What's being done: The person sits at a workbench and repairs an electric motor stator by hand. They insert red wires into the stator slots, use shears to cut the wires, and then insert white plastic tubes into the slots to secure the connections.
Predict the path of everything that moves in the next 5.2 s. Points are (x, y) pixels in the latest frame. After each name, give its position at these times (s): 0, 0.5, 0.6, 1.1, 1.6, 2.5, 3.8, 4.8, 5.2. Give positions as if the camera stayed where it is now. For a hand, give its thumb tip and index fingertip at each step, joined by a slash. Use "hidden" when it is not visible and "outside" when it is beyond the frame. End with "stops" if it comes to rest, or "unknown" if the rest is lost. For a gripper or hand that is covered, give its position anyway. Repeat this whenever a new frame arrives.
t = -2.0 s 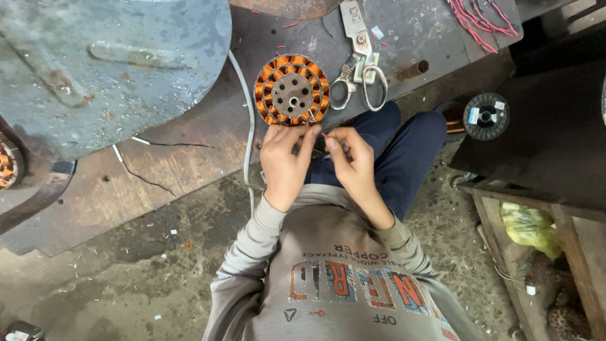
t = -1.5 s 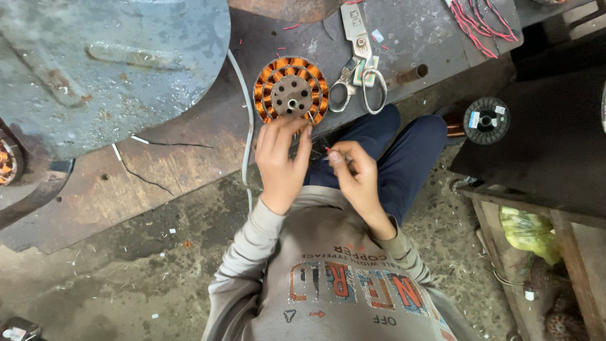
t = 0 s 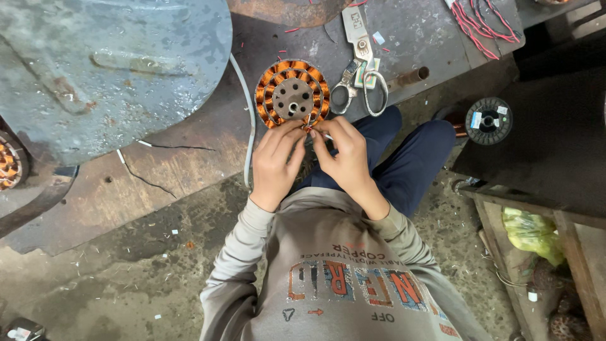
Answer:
left hand: (302, 141)/(300, 132) (302, 127)/(298, 123) (302, 124)/(298, 122) (302, 121)/(300, 118) (302, 120)/(301, 117) (304, 144)/(303, 135) (306, 131)/(304, 122) (312, 136)/(310, 128) (311, 125)/(309, 117)

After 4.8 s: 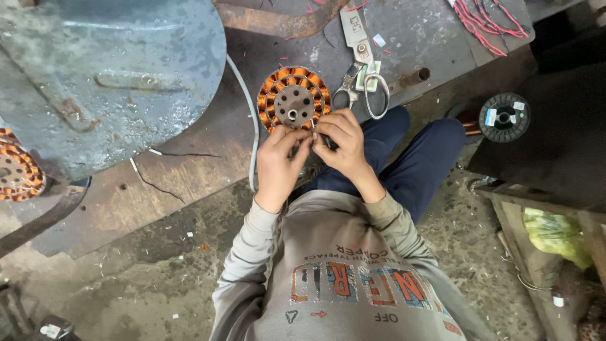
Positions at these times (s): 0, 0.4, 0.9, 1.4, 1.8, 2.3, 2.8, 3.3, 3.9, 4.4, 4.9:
large metal shears: (362, 59) (362, 59) (362, 59) (362, 59) (362, 59) (362, 59) (362, 59) (356, 58) (409, 75) (355, 192) (353, 186)
red wire with white sleeve: hidden hidden hidden hidden hidden hidden (323, 149) (339, 152) (348, 138) (341, 135) (341, 132)
left hand: (310, 140)/(307, 132) (308, 129)/(305, 122) (309, 135)/(306, 128) (307, 143)/(307, 133) (309, 140)/(305, 134) (307, 128)/(300, 123) (309, 136)/(305, 128) (307, 132)/(303, 130) (303, 130)/(301, 121) (299, 133)/(297, 126) (300, 136)/(294, 131)
right hand: (316, 134)/(318, 128) (315, 138)/(317, 129) (317, 138)/(318, 129) (317, 138)/(318, 129) (317, 137)/(318, 129) (316, 136)/(317, 130) (329, 119)/(335, 111) (355, 105)/(365, 78) (417, 118)/(429, 98) (350, 220)/(369, 204) (345, 211)/(368, 204)

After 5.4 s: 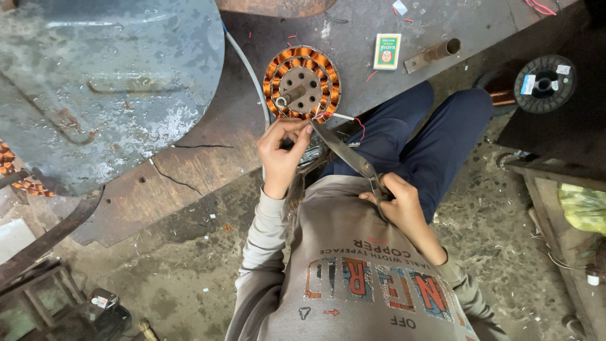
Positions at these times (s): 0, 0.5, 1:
right hand: (360, 197)/(385, 191) (355, 194)/(375, 191) (364, 196)/(379, 177)

